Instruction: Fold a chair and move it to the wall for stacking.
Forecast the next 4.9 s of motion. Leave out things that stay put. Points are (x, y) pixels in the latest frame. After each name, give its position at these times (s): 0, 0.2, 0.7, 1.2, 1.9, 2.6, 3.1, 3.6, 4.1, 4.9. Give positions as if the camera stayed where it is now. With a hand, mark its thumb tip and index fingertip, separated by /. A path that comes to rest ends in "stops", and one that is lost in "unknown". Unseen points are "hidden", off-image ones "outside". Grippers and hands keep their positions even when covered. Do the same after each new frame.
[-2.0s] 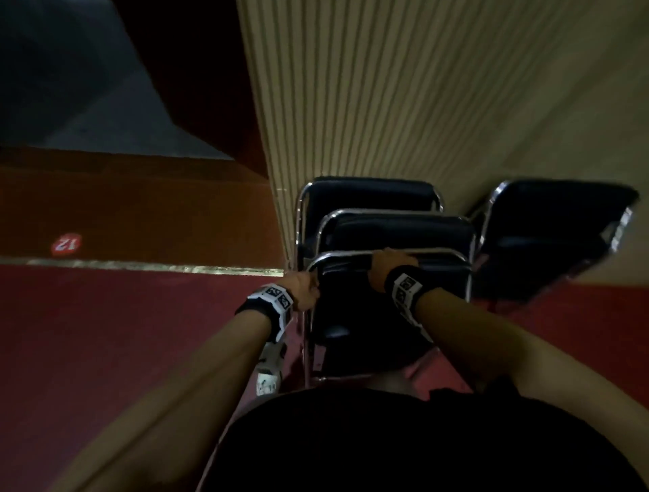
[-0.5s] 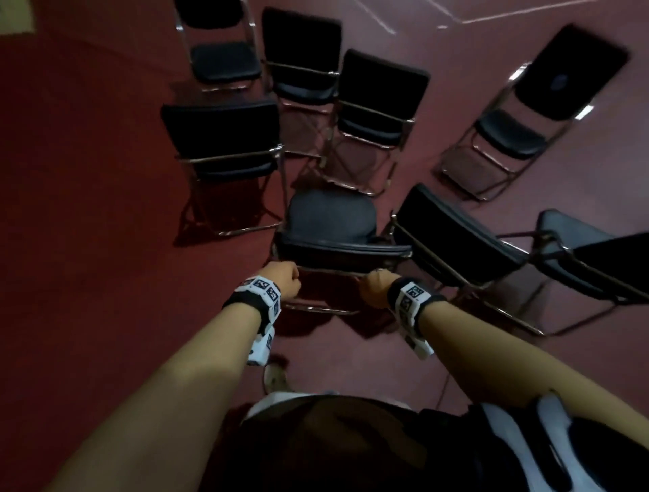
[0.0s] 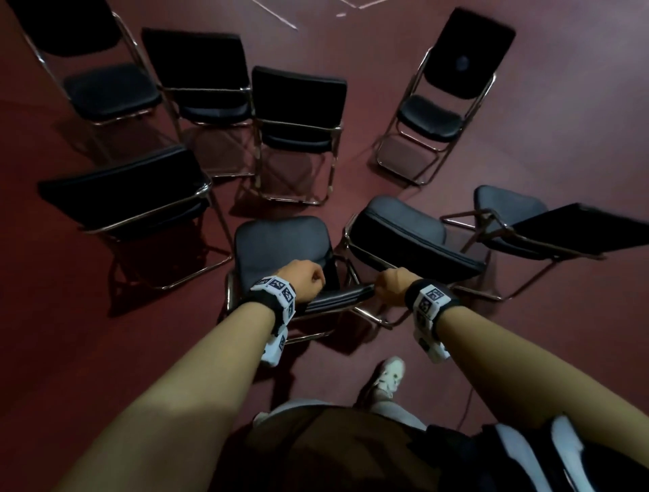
black folding chair with chrome frame: (287, 269) (287, 269) (289, 283) (285, 275) (282, 259) (283, 256) (298, 263) (295, 265) (289, 275) (288, 299)
left hand: (316, 281)/(324, 288) (344, 261)/(349, 269) (347, 324)/(325, 291) (298, 300)/(281, 291) (281, 229)/(272, 224) (281, 190)/(264, 197) (261, 171)/(258, 187) (257, 171)/(252, 187) (261, 191)/(260, 204) (256, 277)/(207, 283)
right hand: (376, 291)/(385, 295) (413, 262)/(415, 261) (372, 293)/(362, 276) (335, 304)/(314, 284) (324, 224)/(311, 222) (299, 204)/(305, 211) (298, 222)/(299, 217) (283, 222)/(298, 228) (292, 213)/(302, 215) (309, 237)/(318, 233)

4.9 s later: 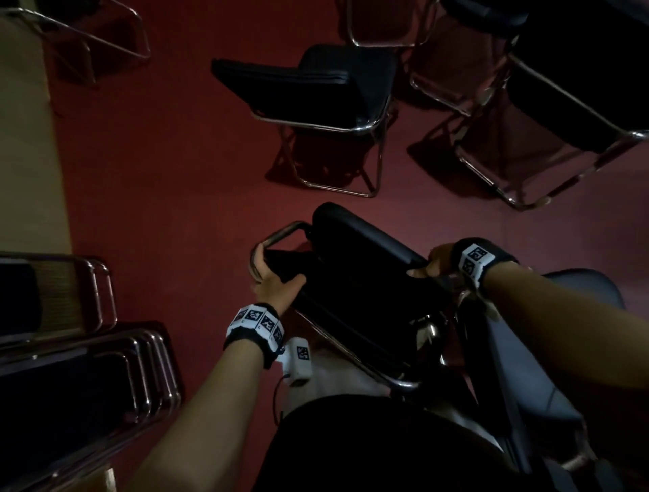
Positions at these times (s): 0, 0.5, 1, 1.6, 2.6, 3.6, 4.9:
black folding chair with chrome frame: (360, 289) (352, 290) (340, 290) (321, 287) (216, 292) (111, 256) outside
left hand: (302, 277)/(261, 245) (292, 256)/(249, 228) (273, 249)/(240, 224) (262, 253)/(210, 250) (77, 313)/(124, 317) outside outside
right hand: (405, 274)/(431, 271) (382, 289)/(391, 281) (357, 292)/(369, 287) (343, 292)/(356, 276) (210, 293)/(227, 279) (95, 257)/(109, 256) outside

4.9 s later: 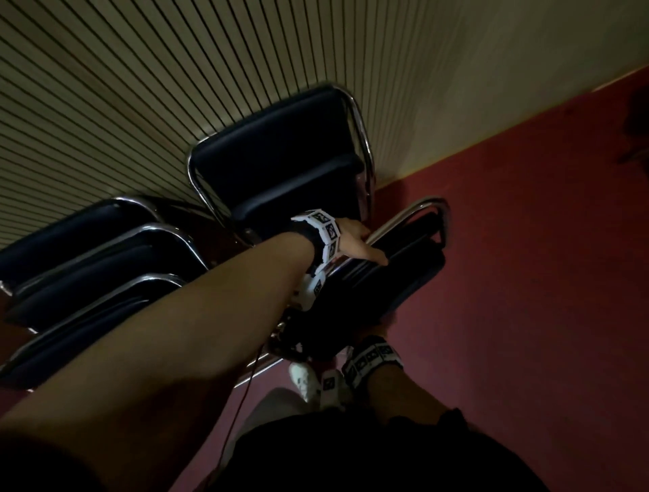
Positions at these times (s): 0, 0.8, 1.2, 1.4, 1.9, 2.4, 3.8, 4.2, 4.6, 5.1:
black folding chair with chrome frame: (370, 279) (351, 209) (332, 192) (338, 196) (338, 196) (338, 196) hidden hidden hidden hidden
left hand: (394, 260)/(371, 238) (322, 192)/(314, 159) (300, 208)/(286, 165) (311, 207)/(304, 177) (351, 276)/(356, 263) outside outside outside outside outside
right hand: (343, 330)/(363, 316) (315, 260)/(327, 247) (314, 234)/(314, 243) (323, 237)/(324, 239) (368, 309)/(366, 303) outside outside outside outside outside

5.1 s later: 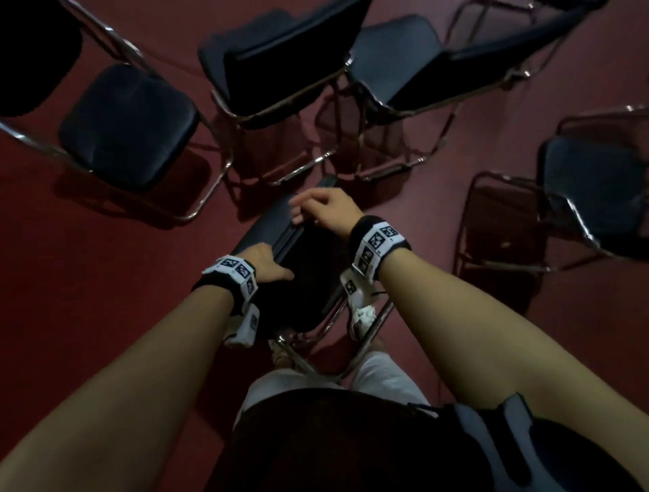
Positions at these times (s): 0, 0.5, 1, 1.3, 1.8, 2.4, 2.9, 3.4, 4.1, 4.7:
black folding chair with chrome frame: (294, 269) (313, 240) (317, 244) (324, 245) (347, 274) (388, 314) (414, 333) (544, 419) (565, 409) (503, 454)
left hand: (297, 277)/(273, 262) (304, 252)/(297, 244) (293, 259)/(284, 250) (301, 258)/(291, 248) (331, 274)/(306, 260) (398, 312)/(359, 287) (400, 321)/(397, 316) (470, 300)/(486, 269) (521, 346)/(536, 359) (500, 382)/(485, 395)
right hand: (311, 207)/(296, 209) (374, 277)/(385, 287) (368, 302)/(376, 313) (378, 305)/(374, 312) (385, 308)/(377, 320) (393, 314)/(379, 330) (404, 320)/(404, 331) (497, 378)/(492, 382) (509, 374)/(494, 377) (435, 412)/(453, 420)

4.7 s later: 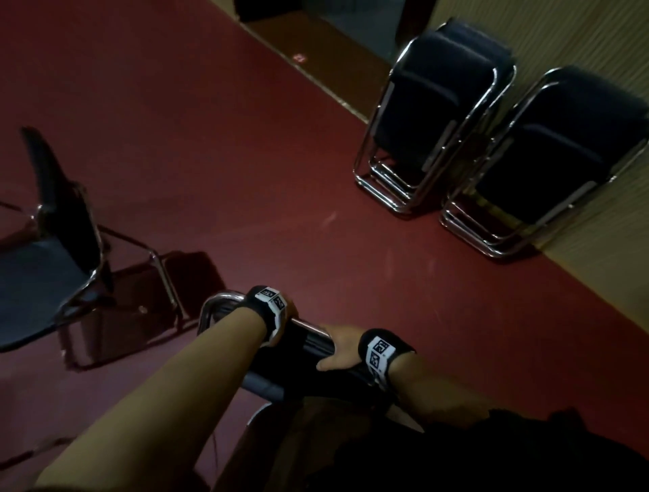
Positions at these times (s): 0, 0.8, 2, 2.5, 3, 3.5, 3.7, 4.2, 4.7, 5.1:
black folding chair with chrome frame: (299, 360) (413, 306) (493, 211) (502, 191) (525, 182) (536, 163) (539, 153) (542, 139) (542, 142) (541, 146)
left hand: (262, 343)/(282, 331) (400, 283)/(412, 277) (499, 171)/(494, 169) (501, 148)/(505, 150) (540, 134)/(542, 137) (557, 114)/(560, 110) (563, 101)/(561, 98) (563, 91)/(562, 94) (560, 95)/(559, 92) (555, 96)/(562, 90)
right hand: (316, 368)/(316, 336) (451, 307)/(447, 291) (538, 194)/(530, 188) (542, 167)/(535, 162) (573, 152)/(566, 149) (582, 127)/(580, 128) (583, 119)/(581, 119) (588, 110)/(594, 97) (586, 109)/(593, 103) (587, 117)/(603, 104)

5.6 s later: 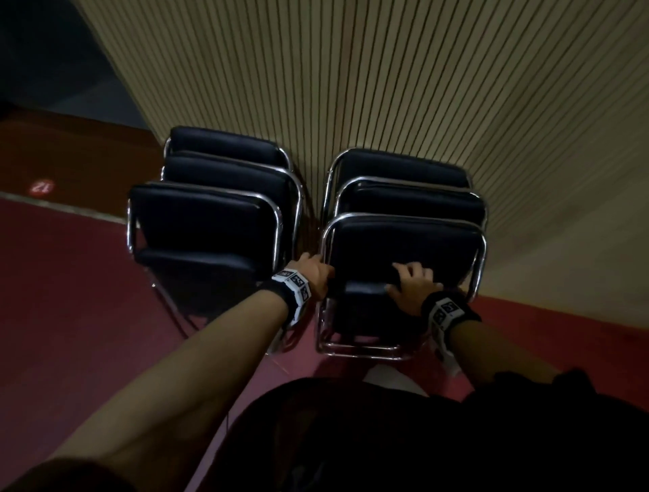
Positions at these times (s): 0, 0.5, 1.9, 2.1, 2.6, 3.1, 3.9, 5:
left hand: (326, 289)/(329, 278) (197, 428)/(203, 426) unknown
right hand: (387, 287)/(396, 266) (270, 368)/(276, 366) outside unknown

